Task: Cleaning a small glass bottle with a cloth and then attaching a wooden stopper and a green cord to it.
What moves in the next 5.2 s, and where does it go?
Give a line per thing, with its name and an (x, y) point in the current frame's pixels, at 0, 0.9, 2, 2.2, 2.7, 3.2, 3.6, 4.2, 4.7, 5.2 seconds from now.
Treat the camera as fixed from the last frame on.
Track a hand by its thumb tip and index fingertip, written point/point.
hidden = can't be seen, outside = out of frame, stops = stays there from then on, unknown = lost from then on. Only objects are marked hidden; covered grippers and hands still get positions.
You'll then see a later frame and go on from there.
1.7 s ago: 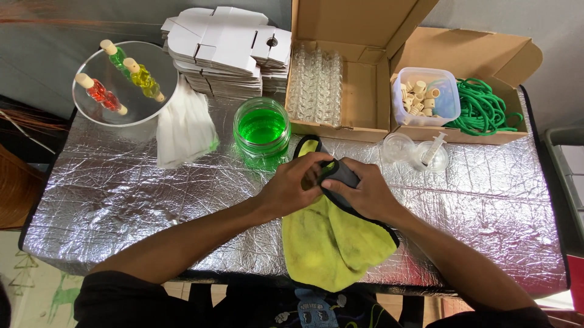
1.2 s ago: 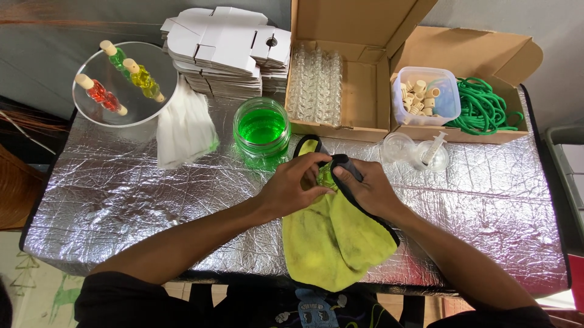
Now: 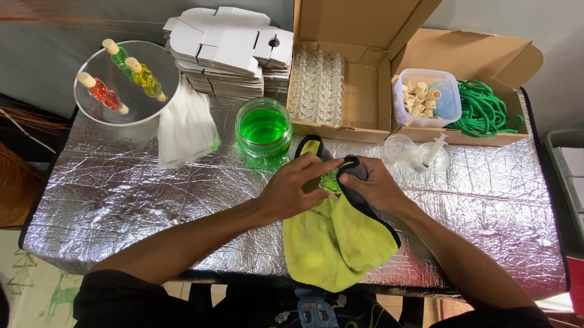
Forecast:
small glass bottle of green liquid: (329, 180) hidden (318, 187) (318, 185) (329, 181) (331, 181) (332, 181) (323, 184) (331, 182) (327, 178)
left hand: (335, 194)/(340, 160) (335, 192)/(345, 158) (332, 197)/(336, 169) (331, 195)/(339, 167) (329, 192)/(337, 163) (331, 195)/(340, 170) (323, 189)/(339, 165) (335, 196)/(339, 172) (329, 193)/(341, 170) (326, 193)/(343, 169)
right hand: (337, 172)/(346, 180) (332, 186)/(342, 196) (330, 203)/(326, 185) (331, 202)/(327, 185) (340, 172)/(346, 190) (326, 205)/(329, 187) (330, 200)/(325, 181) (324, 177)/(333, 189) (328, 202)/(330, 187) (327, 195)/(340, 185)

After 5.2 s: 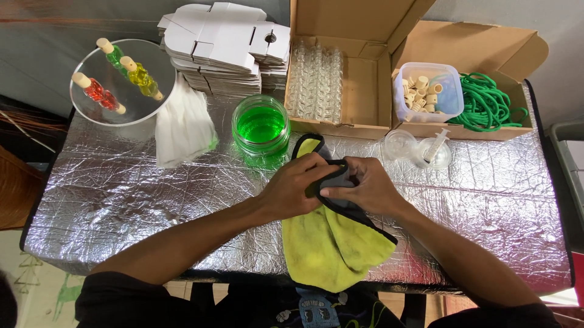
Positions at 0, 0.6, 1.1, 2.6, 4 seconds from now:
left hand: (325, 191)/(341, 167) (328, 182)/(332, 152) (335, 188)/(337, 154) (329, 193)/(337, 173) (329, 186)/(337, 164)
right hand: (325, 193)/(339, 184) (326, 171)/(333, 178) (341, 167)/(348, 182) (324, 198)/(331, 187) (329, 192)/(332, 185)

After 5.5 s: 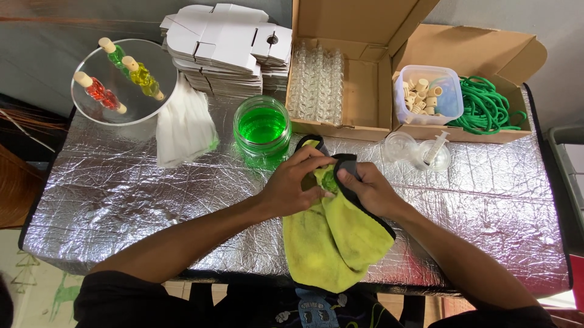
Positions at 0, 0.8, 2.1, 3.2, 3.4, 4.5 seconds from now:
right hand: (339, 169)/(342, 189) (335, 170)/(343, 188) (337, 179)/(339, 183) (353, 152)/(352, 162) (346, 158)/(346, 167) (334, 169)/(338, 182)

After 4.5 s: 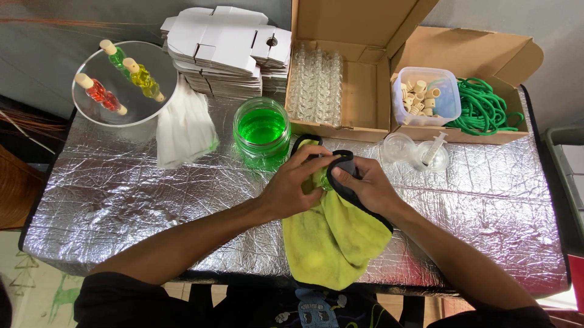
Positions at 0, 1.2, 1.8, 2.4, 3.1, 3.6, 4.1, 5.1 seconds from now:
small glass bottle of green liquid: (321, 177) (332, 169) (327, 173) (333, 167) (330, 171) (325, 169) (328, 166) (326, 173)
left hand: (321, 188)/(337, 159) (332, 181)/(327, 151) (323, 172)/(325, 148) (329, 180)/(330, 151) (327, 177)/(329, 156) (318, 163)/(326, 150) (331, 176)/(323, 148) (320, 166)/(326, 150)
right hand: (333, 170)/(337, 183) (341, 151)/(342, 164) (337, 157)/(340, 167) (342, 151)/(342, 163) (341, 158)/(345, 168) (335, 170)/(347, 173) (344, 159)/(346, 166) (338, 159)/(341, 178)

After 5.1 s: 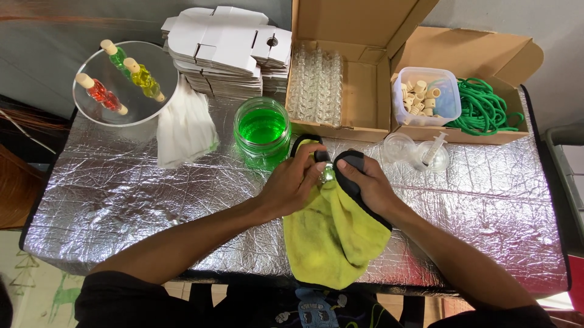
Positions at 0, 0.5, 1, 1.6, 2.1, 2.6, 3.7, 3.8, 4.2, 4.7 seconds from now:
yellow and gray cloth: (334, 222) (334, 221) (335, 221) (335, 222) (336, 224) (338, 225) (333, 227) (333, 226) (330, 228) (337, 239)
small glass bottle of green liquid: (327, 172) (328, 168) (327, 168) (325, 172) (324, 173) (326, 174) (318, 166) (317, 165) (316, 163) (317, 159)
left hand: (320, 165)/(326, 149) (332, 180)/(324, 148) (332, 179)/(326, 145) (335, 191)/(331, 156) (336, 194)/(323, 169) (336, 198)/(321, 175) (329, 182)/(312, 159) (329, 180)/(312, 158) (329, 177)/(316, 146) (324, 169)/(320, 135)
right hand: (338, 158)/(342, 177) (341, 150)/(343, 169) (339, 152)/(341, 165) (335, 165)/(340, 167) (329, 181)/(335, 179) (336, 176)/(341, 185) (330, 177)/(329, 164) (334, 172)/(329, 155) (332, 183)/(332, 152) (331, 230)/(311, 193)

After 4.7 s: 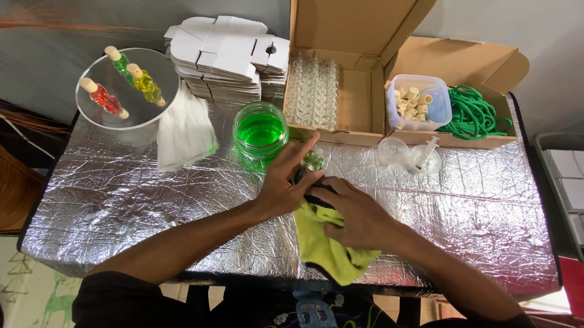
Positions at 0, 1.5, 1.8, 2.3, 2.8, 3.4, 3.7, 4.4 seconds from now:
yellow and gray cloth: (332, 235) (503, 206) stops
left hand: (320, 170)/(316, 137) (322, 172)/(326, 158) (323, 174)/(331, 158) (322, 163)/(330, 149) (323, 173)/(330, 146) (328, 182)/(336, 158) (331, 192)/(322, 159) (316, 168)/(313, 158)
right hand: (327, 230)/(307, 194) (407, 154)/(405, 153) (455, 91)/(445, 91) (404, 104)/(397, 100) (410, 108)/(399, 114) (431, 85)/(419, 89) (360, 150)/(361, 131) (320, 159)/(321, 154)

